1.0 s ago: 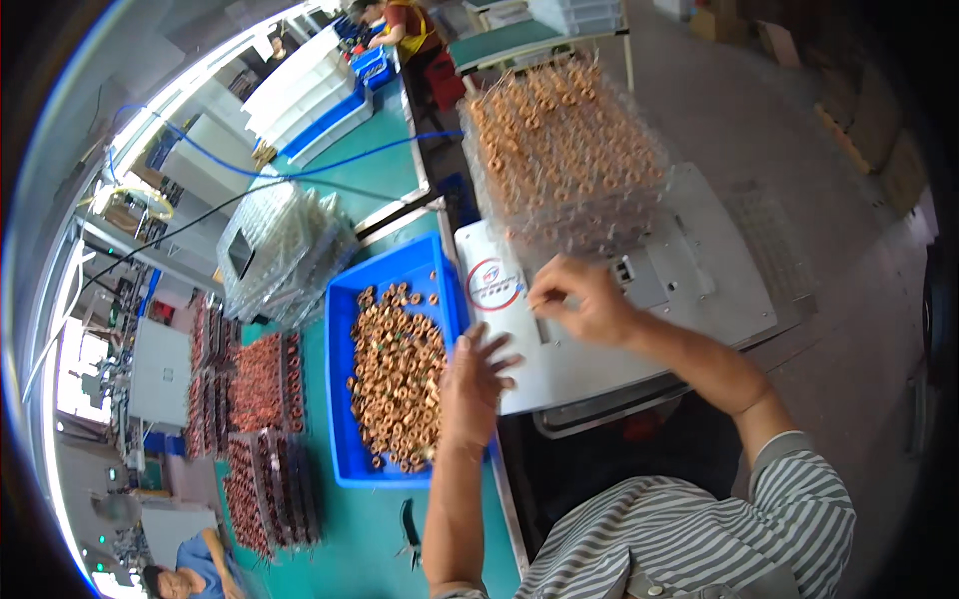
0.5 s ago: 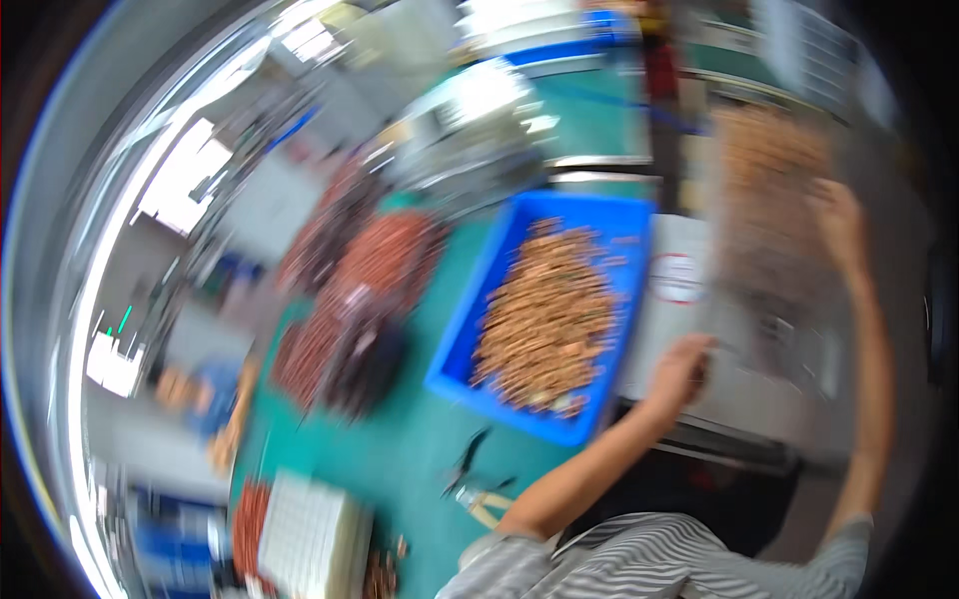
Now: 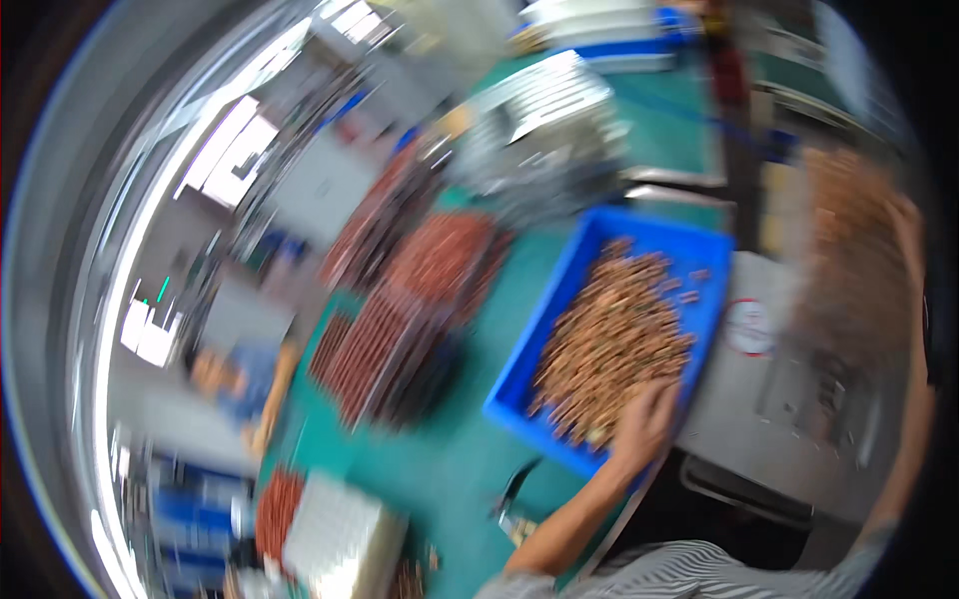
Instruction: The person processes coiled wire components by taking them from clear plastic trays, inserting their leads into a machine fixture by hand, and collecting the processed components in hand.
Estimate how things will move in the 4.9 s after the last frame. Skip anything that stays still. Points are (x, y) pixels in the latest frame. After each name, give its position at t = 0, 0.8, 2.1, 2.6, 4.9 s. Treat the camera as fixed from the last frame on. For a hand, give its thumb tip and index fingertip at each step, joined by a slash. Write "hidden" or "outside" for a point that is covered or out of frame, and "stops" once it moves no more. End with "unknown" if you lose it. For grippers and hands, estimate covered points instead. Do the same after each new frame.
copper wire coil: hidden (857, 394) (818, 389) (812, 386) hidden
left hand: (666, 388)/(668, 384) (642, 384)/(639, 379) (655, 386)/(656, 381) (655, 383)/(654, 377) (574, 106)/(572, 56)
right hand: (863, 197)/(864, 202) (847, 398)/(855, 386) (822, 399)/(821, 390) (818, 395)/(816, 384) (848, 499)/(859, 484)

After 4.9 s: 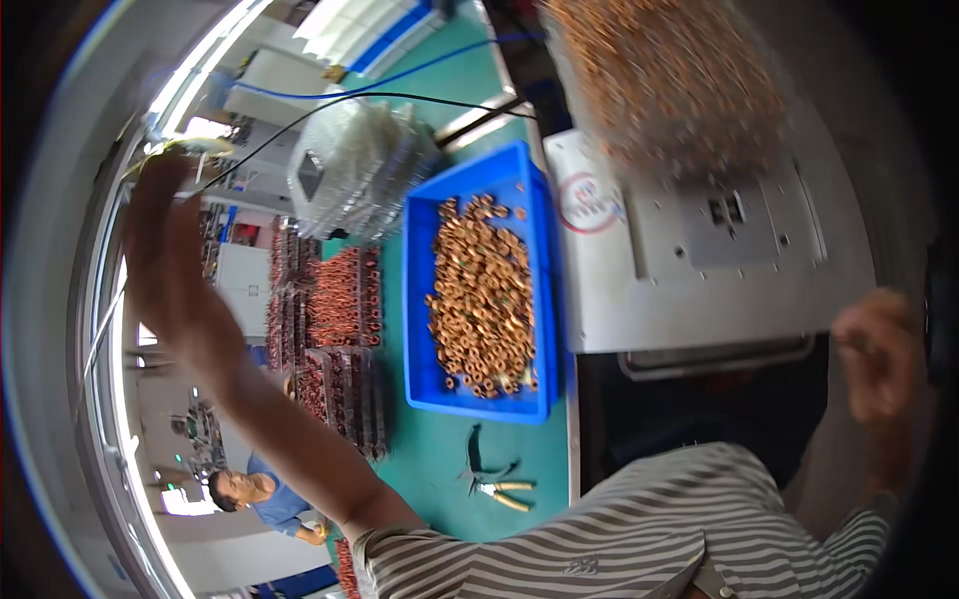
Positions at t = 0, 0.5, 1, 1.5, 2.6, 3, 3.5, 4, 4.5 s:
black smartphone: (309, 174) (319, 156) stops
left hand: (184, 217)/(180, 171) (319, 140)/(301, 149) (321, 137)/(291, 149) (306, 173)/(302, 161) (593, 543)/(595, 521) (598, 560)/(607, 539) (675, 446)/(683, 438) (714, 450)/(727, 437) (732, 446)/(740, 436)
right hand: (862, 328)/(867, 306) (788, 275)/(786, 268) (784, 278)/(782, 272) (781, 270)/(781, 264) (810, 520)/(809, 513) (787, 546)/(787, 539) (784, 446)/(783, 439) (769, 459)/(766, 445) (761, 451)/(764, 440)

